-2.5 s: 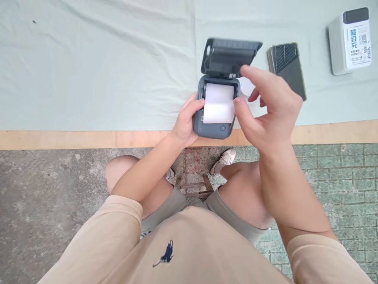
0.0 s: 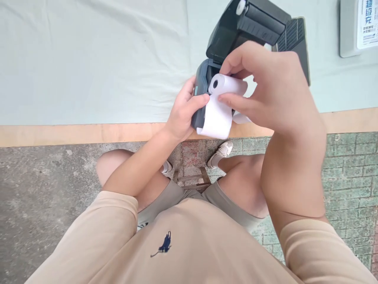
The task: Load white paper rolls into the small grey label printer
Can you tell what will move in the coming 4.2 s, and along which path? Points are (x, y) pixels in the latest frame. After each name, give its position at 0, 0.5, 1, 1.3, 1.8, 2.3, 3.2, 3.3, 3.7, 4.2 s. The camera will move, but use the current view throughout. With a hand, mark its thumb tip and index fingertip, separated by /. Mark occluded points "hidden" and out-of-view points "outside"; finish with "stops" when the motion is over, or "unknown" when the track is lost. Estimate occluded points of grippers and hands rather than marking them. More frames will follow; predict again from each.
thin white paper roll with wide black core: (241, 118) (241, 118) (241, 118) (241, 118) (241, 118) (241, 118) (241, 118) (241, 118) (241, 118) (278, 100)
white paper roll with narrow core: (226, 88) (211, 92) (213, 117) (211, 117) (214, 116) (217, 90) (304, 40) (318, 32) (274, 66) (274, 66)
left hand: (207, 92)/(211, 80) (199, 82)/(205, 83) (196, 78)/(213, 81) (205, 85)/(209, 80) (193, 82)/(207, 81) (191, 76)/(205, 84) (204, 86)/(209, 79) (201, 83)/(209, 79) stops
right hand: (224, 100)/(222, 81) (217, 112)/(220, 107) (271, 32)/(257, 12) (217, 100)/(216, 63) (227, 91)/(221, 55) (236, 100)/(235, 73) unknown

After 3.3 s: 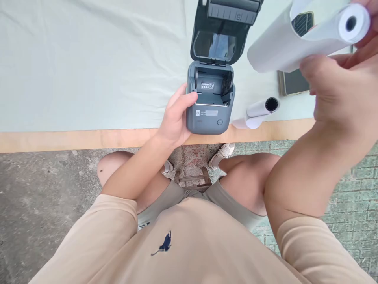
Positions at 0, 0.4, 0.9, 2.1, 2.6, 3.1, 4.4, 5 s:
small grey label printer: (211, 95) (212, 94) (212, 96) (213, 97) (215, 102) (213, 101) (212, 98) (211, 95)
thin white paper roll with wide black core: (260, 109) (260, 109) (279, 111) (214, 102) (211, 127) (211, 124) (219, 110) (253, 109)
white paper roll with narrow core: (325, 35) (280, 71) stops
left hand: (198, 90)/(206, 85) (198, 89)/(207, 88) (199, 89)/(209, 85) (208, 104)/(207, 86) (199, 89)/(214, 88) (193, 85)/(207, 94) (208, 98)/(212, 90) (193, 88)/(209, 86)
right hand: (306, 61)/(316, 30) (292, 100)/(298, 80) (276, 125)/(289, 103) (222, 112)/(226, 110) (234, 101)/(241, 63) (219, 104)/(231, 63) (222, 104)/(229, 101) (253, 119)/(257, 105)

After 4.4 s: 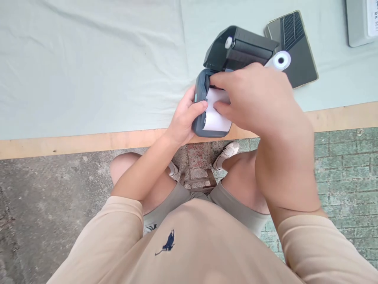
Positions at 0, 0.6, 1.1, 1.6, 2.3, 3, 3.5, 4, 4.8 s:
thin white paper roll with wide black core: (218, 106) (252, 104) stops
white paper roll with narrow core: (279, 62) (279, 62) (269, 67) (221, 106) (221, 85) (220, 91) (215, 94) (219, 99) (211, 126)
left hand: (208, 96)/(211, 89) (194, 88)/(208, 85) (194, 87)/(210, 84) unknown
right hand: (221, 102)/(228, 98) (253, 114)/(257, 101) (266, 77)/(287, 48) (233, 118)/(243, 80) (223, 97)/(220, 83) (228, 93)/(218, 81) (219, 99)/(223, 98) (263, 40)/outside (214, 108)/(213, 71)

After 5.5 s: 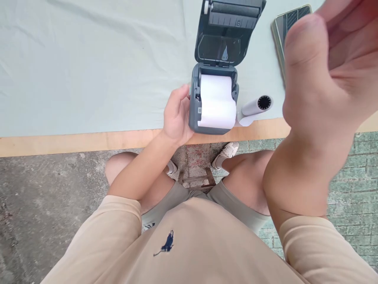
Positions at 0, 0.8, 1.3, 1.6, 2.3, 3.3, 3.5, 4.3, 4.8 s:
small grey label printer: (214, 95) (213, 96) (216, 96) (215, 97) (214, 98) (216, 103) (217, 104) (217, 101) (215, 101)
thin white paper roll with wide black core: (255, 107) (255, 107) (255, 107) (269, 110) (216, 97) (211, 127) (211, 129) (215, 122) (216, 104)
white paper roll with narrow core: (216, 95) (251, 84) (273, 77) stops
left hand: (189, 81)/(206, 90) (199, 90)/(207, 89) (203, 90)/(212, 87) (202, 91)/(212, 86) (202, 94)/(208, 84) (206, 92)/(219, 90) (208, 95)/(220, 89) (195, 90)/(208, 92) (203, 92)/(213, 89)

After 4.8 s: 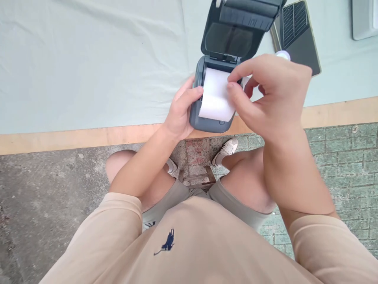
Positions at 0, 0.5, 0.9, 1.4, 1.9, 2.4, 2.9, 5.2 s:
thin white paper roll with wide black core: (216, 92) (221, 102) (286, 93) (241, 115) stops
white paper roll with narrow core: (282, 56) (282, 56) (282, 56) (268, 69) (261, 113) (225, 87) (218, 90) (319, 32)
left hand: (203, 82)/(213, 80) (210, 88)/(217, 81) (202, 81)/(210, 80) (204, 81)/(214, 77) (205, 83)/(214, 76) (204, 83)/(209, 79) (206, 86)/(210, 76) (198, 78)/(210, 77)
right hand: (232, 86)/(233, 87) (226, 100)/(228, 92) (275, 111)/(280, 90) (276, 85)/(280, 64) (264, 120)/(256, 103) (217, 92)/(220, 70) (284, 17)/outside (299, 66)/(303, 41)

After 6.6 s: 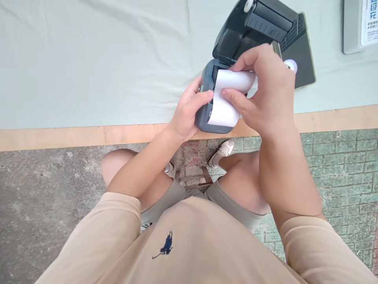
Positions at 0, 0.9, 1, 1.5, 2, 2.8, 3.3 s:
small grey label printer: (219, 93) (222, 93) (221, 95) (216, 91) (219, 91) (225, 98) (223, 93)
thin white paper roll with wide black core: (232, 88) (224, 97) (224, 98) (213, 115) (219, 113) (227, 105) (282, 92)
left hand: (211, 87)/(218, 79) (218, 95)/(217, 80) (213, 85)/(220, 81) (210, 82)/(214, 80) (196, 83)/(209, 85) (220, 96)/(226, 86) (213, 88)/(220, 83)
right hand: (222, 92)/(231, 74) (255, 78)/(271, 37) (266, 77)/(297, 9) (221, 96)/(239, 50) (235, 104)/(239, 52) (231, 105)/(226, 89) (266, 107)/(273, 91)

